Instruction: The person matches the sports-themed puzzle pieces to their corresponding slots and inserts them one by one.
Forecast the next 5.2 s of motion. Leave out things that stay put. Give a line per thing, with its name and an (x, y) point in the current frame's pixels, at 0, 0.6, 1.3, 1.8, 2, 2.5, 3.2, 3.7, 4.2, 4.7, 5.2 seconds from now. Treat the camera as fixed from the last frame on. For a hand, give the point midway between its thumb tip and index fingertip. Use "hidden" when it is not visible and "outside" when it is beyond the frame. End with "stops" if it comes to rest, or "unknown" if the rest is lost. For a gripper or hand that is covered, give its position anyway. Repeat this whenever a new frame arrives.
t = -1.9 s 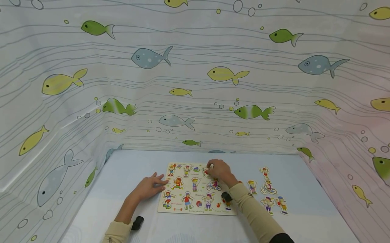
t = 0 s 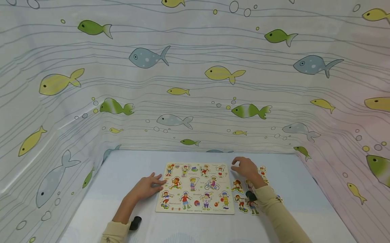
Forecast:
ball player puzzle piece: (263, 171) (263, 171) (263, 171) (263, 172) (263, 172) (263, 172) (257, 170) (248, 169) (240, 168) (233, 168) (228, 167)
right hand: (229, 168) (240, 170) (256, 172) (261, 173) (262, 172) (262, 173) (256, 170) (246, 169) (237, 168) (230, 168) (224, 168)

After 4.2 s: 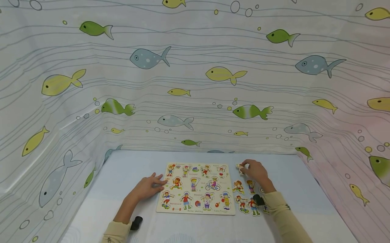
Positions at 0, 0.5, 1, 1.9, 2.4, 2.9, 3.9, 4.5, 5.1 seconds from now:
ball player puzzle piece: (241, 169) (234, 168) (229, 168) (222, 170) stops
right hand: (238, 169) (231, 168) (225, 168) (218, 170) (218, 171) (217, 173) (226, 175) (232, 181) (236, 188)

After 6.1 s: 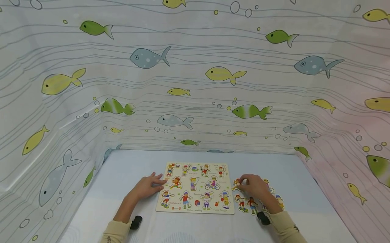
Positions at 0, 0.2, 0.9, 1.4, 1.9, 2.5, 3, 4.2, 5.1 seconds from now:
running child puzzle piece: (238, 185) (238, 184) (230, 181) (221, 180) (212, 179) (201, 181) (191, 182) (177, 183) (176, 182)
right hand: (235, 187) (236, 185) (227, 182) (217, 182) (209, 181) (198, 182) (189, 184) (173, 184) (174, 184)

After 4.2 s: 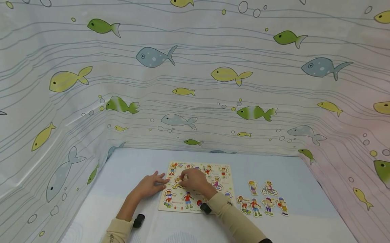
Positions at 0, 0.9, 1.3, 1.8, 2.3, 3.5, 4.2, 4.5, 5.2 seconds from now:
right hand: (176, 183) (177, 184) (183, 184) (191, 185) (201, 185) (219, 185) (231, 184) (237, 185) (246, 188)

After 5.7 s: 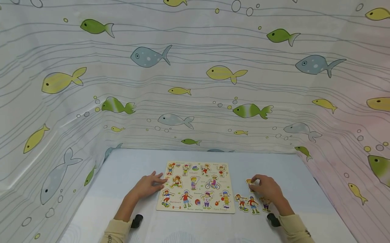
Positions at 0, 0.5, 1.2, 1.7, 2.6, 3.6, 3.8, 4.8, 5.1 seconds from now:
blond child in purple puzzle piece: (251, 185) (251, 185) (243, 182) (233, 180) (215, 179) (202, 180) (200, 180) (195, 182) (195, 181)
right hand: (248, 186) (248, 187) (240, 183) (230, 180) (211, 179) (197, 181) (195, 181) (190, 183) (191, 183)

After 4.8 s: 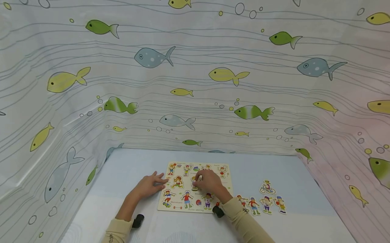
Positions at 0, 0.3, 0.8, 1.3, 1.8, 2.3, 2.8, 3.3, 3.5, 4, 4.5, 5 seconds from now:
right hand: (191, 184) (191, 185) (191, 185) (193, 183) (200, 181) (209, 180) (216, 181) (225, 182) (230, 182) (242, 183) (252, 184) (261, 187)

